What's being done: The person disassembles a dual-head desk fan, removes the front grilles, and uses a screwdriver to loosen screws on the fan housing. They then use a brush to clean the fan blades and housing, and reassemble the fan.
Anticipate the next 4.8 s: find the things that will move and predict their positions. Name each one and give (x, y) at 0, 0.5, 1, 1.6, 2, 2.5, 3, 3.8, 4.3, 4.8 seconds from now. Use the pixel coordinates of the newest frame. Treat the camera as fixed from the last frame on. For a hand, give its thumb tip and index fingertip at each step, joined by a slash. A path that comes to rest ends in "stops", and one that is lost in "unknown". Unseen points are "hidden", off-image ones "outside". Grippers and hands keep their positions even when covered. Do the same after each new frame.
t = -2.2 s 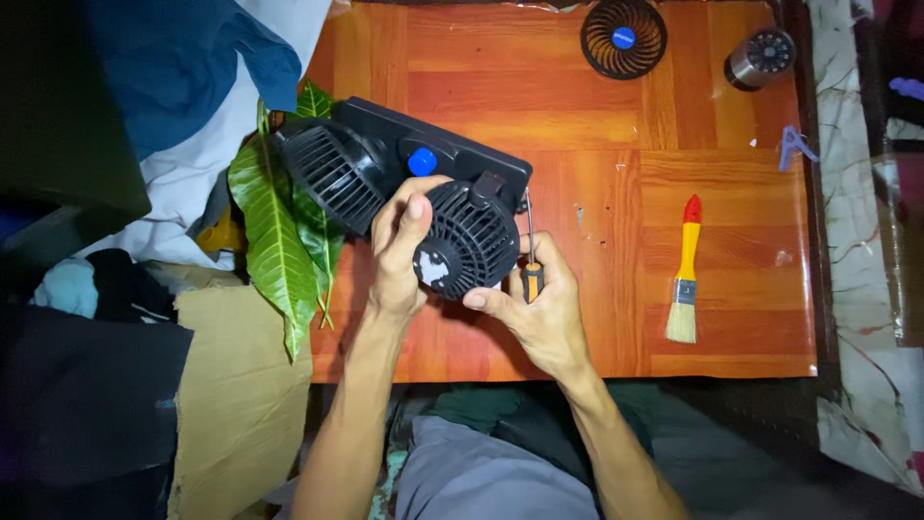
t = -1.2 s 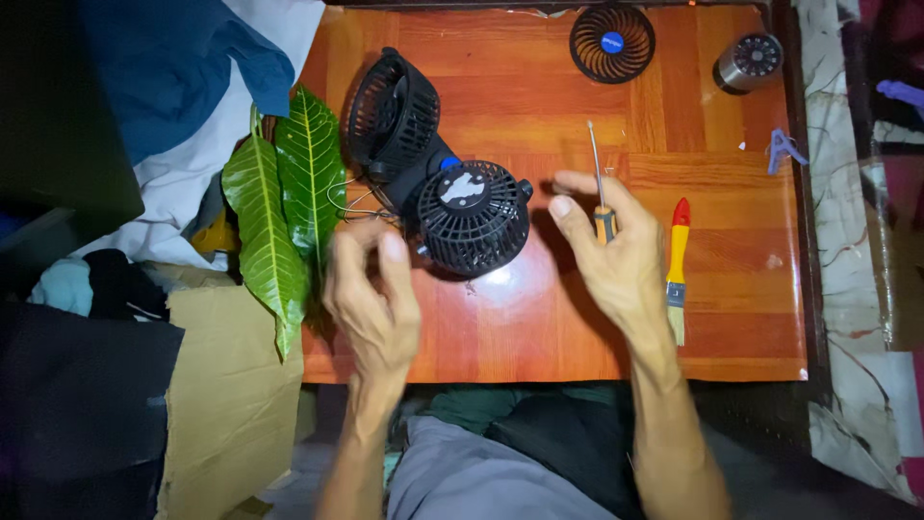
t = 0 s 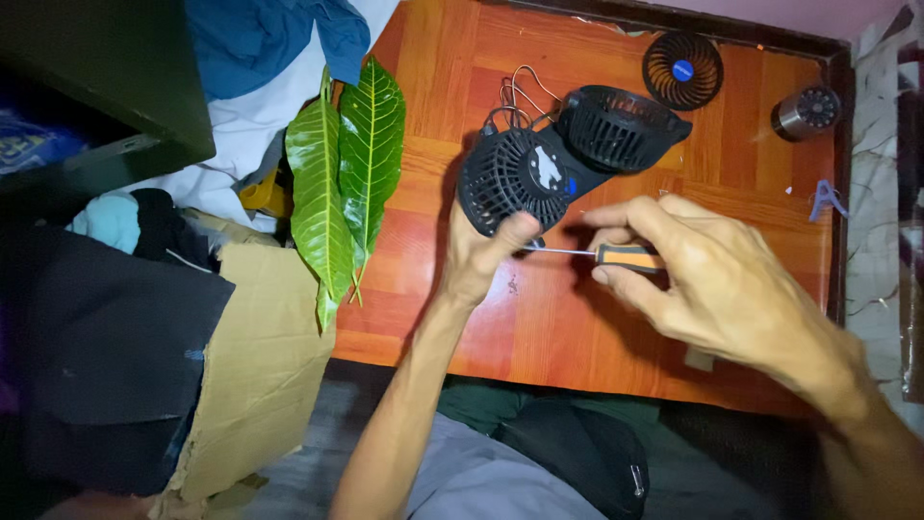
black dual-head desk fan: (563, 156) (580, 167) (576, 156) (575, 157) (576, 161) (583, 173) (579, 166) (583, 168) stops
orange and black screwdriver: (601, 254) (648, 253) (567, 219) (559, 212) (567, 208) (593, 214) (593, 212) (586, 214) (579, 216) (575, 226)
left hand: (529, 223)/(511, 149) (576, 260)/(520, 178) (560, 222)/(518, 142) (571, 220)/(522, 152) (568, 222)/(520, 149) (568, 236)/(524, 154) (563, 230)/(529, 145) (565, 233)/(532, 147) (562, 237)/(526, 144) (561, 240)/(528, 146)
right hand: (606, 271)/(593, 221) (652, 273)/(675, 236) (627, 254)/(589, 224) (608, 236)/(579, 204) (610, 228)/(585, 197) (600, 229)/(602, 213) (601, 233)/(618, 202) (589, 204)/(615, 244) (612, 220)/(615, 208) (588, 230)/(623, 241)

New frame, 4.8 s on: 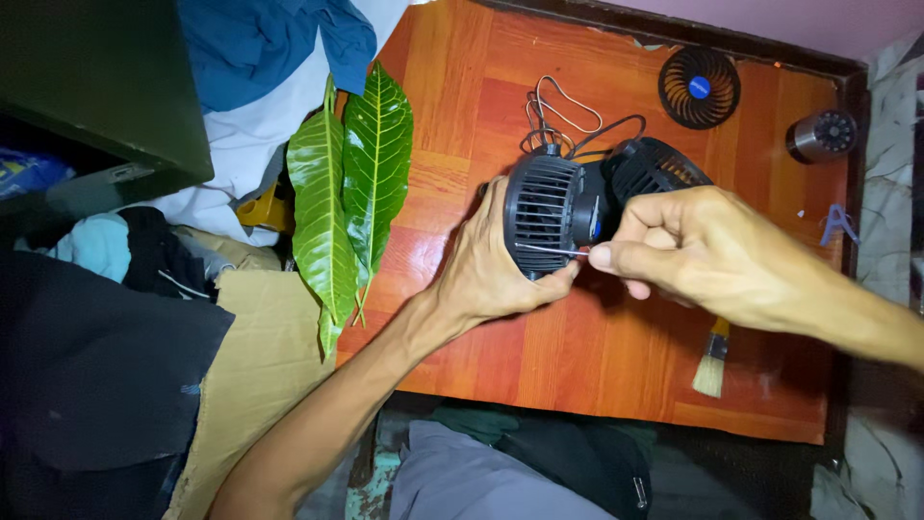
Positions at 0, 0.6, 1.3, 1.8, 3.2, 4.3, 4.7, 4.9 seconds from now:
black dual-head desk fan: (598, 196) (596, 196) (581, 199) (485, 193) (500, 227) (479, 227) stops
orange and black screwdriver: (583, 253) (604, 249) (621, 288) (642, 311) (660, 270) stops
paintbrush with yellow and red handle: (720, 329) (720, 329) (720, 329) (720, 329) (708, 309) (494, 139) (515, 168) (509, 186)
left hand: (568, 266)/(538, 167) (568, 268)/(545, 173) (487, 191)/(478, 162) (353, 218)/(389, 180) (418, 248)/(417, 183) (407, 250)/(421, 194) (409, 249)/(424, 196) (409, 250)/(416, 193)
right hand: (598, 259)/(632, 271) (604, 222)/(626, 253) (642, 304)/(646, 300) (577, 262)/(580, 253) (700, 302)/(737, 283) (498, 167)/(519, 162) (498, 185)/(518, 180) (502, 198)/(516, 191)

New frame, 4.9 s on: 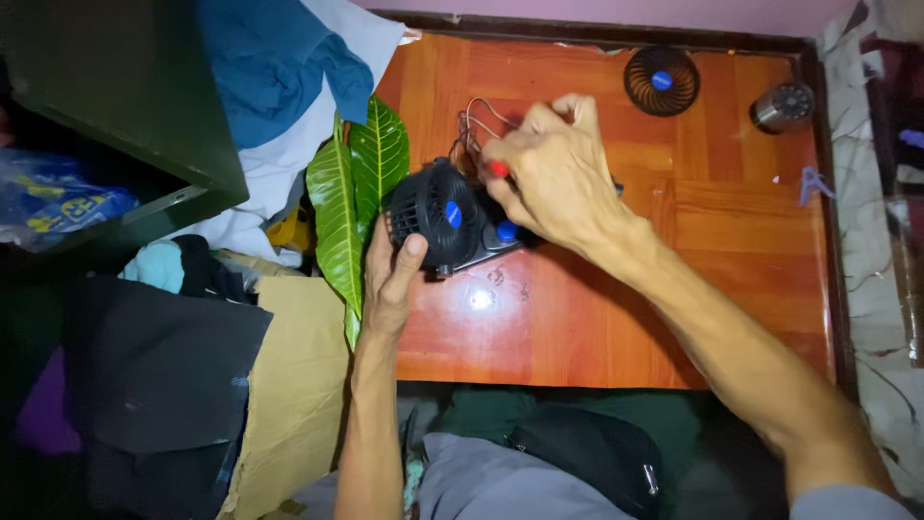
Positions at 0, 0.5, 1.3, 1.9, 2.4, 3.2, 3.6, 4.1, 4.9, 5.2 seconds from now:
black dual-head desk fan: (476, 211) (478, 211) (477, 205) (486, 193) (491, 189) (494, 185) (498, 188) (493, 193) (491, 206) (499, 204)
paintbrush with yellow and red handle: (495, 173) (506, 182) (513, 199) (504, 205) (529, 197) (509, 204) (524, 195) (491, 251) (496, 152) (490, 99)
left hand: (415, 239)/(418, 194) (415, 232)/(382, 177) (434, 239)/(396, 172) (445, 240)/(403, 172) (451, 236)/(407, 167) (445, 233)/(406, 167) (436, 233)/(401, 170) (432, 230)/(398, 166) (433, 238)/(398, 171) (437, 240)/(400, 171)
right hand: (492, 186)/(503, 178) (492, 182)/(508, 177) (506, 212)/(511, 207) (506, 222)/(503, 207) (519, 200)/(520, 215) (508, 209)/(510, 217) (511, 215)/(504, 193) (493, 263)/(483, 234) (488, 159)/(491, 153) (479, 106)/(494, 113)

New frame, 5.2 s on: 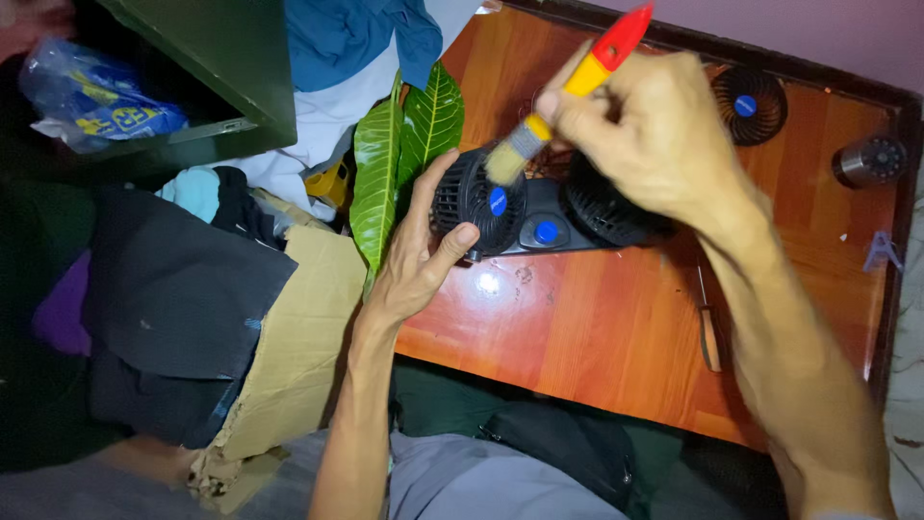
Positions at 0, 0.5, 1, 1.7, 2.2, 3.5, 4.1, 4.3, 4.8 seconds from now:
black dual-head desk fan: (543, 207) (533, 203) (527, 209) (521, 201) (519, 197) (523, 196) (530, 202) (551, 202) (606, 190)
paintbrush with yellow and red handle: (566, 98) (561, 141) (539, 151) (567, 149) (552, 189) (548, 196) (607, 205) (652, 239) (675, 285)
left hand: (475, 229)/(450, 153) (491, 247)/(439, 151) (499, 255)/(445, 152) (514, 267)/(451, 156) (513, 267)/(451, 153) (462, 268)/(443, 173) (456, 253)/(453, 174) (494, 269)/(459, 193) (583, 282)/(530, 194)
right hand: (550, 103)/(562, 114) (554, 142)/(551, 145) (543, 148)/(541, 159) (570, 151)/(563, 157) (560, 183)/(554, 192) (559, 198)/(555, 206) (611, 187)/(607, 204) (652, 217)/(650, 236) (716, 267)/(736, 282)

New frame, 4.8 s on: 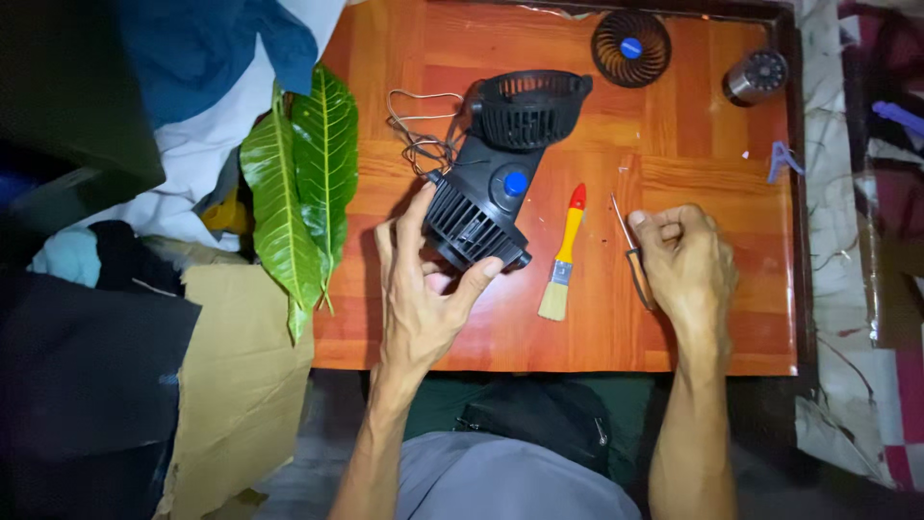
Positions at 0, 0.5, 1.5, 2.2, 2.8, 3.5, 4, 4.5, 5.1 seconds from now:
orange and black screwdriver: (632, 253) (634, 229) (585, 302) (544, 293) (658, 224) (659, 197) stops
paintbrush with yellow and red handle: (566, 253) (566, 253) (566, 253) (566, 253) (566, 253) (571, 255) (662, 220) (569, 241) (502, 253)
left hand: (499, 263)/(426, 186) (516, 270)/(437, 187) (516, 264)/(430, 188) (518, 267)/(429, 192) (517, 262)/(432, 192) (460, 243)/(425, 200) (460, 261)/(438, 218) stops
right hand: (637, 214)/(660, 224) (643, 241)/(633, 227) (574, 302)/(595, 286) (522, 301)/(538, 276) (653, 237)/(673, 218) (562, 264)/(586, 224) (610, 226)/(628, 203) (540, 233)/(552, 223) (504, 249)/(497, 231)

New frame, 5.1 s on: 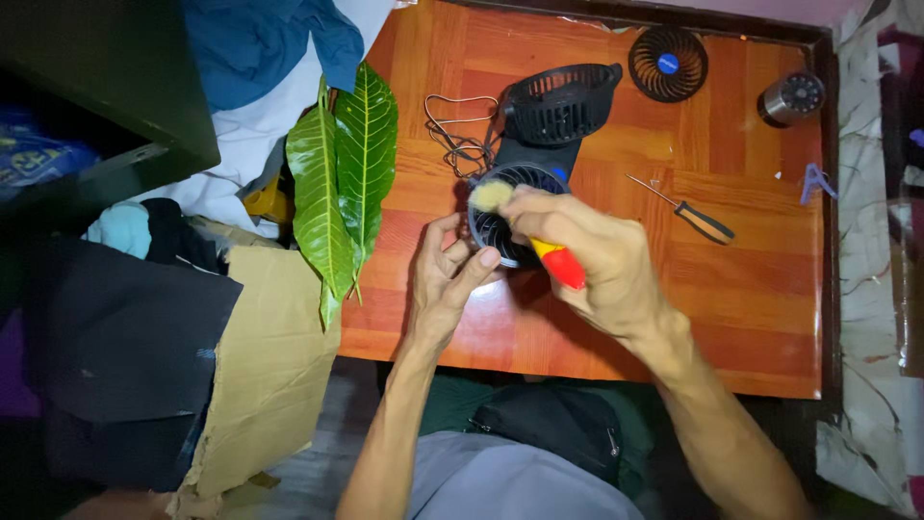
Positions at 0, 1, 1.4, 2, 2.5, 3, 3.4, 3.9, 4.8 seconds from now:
black dual-head desk fan: (539, 156) (533, 156) (533, 157) (547, 151) (511, 153) (509, 166) (494, 136) (509, 133) (496, 132)
paintbrush with yellow and red handle: (534, 238) (627, 244) (606, 280) (678, 231) (671, 248) (673, 248) (673, 248) (673, 248) (612, 269)
left hand: (492, 254)/(469, 213) (492, 255)/(470, 218) (490, 252)/(467, 216) (575, 266)/(480, 166) (503, 248)/(454, 139) (489, 228)/(467, 140) (424, 172)/(406, 122) (488, 194)/(476, 152) (527, 213)/(483, 166)
right hand: (531, 241)/(526, 222) (598, 270)/(593, 248) (591, 279)/(587, 264) (661, 219)/(664, 234) (652, 240)/(667, 258) (615, 186)/(655, 120) (549, 203)/(575, 182) (543, 241)/(544, 215) (645, 258)/(649, 252)

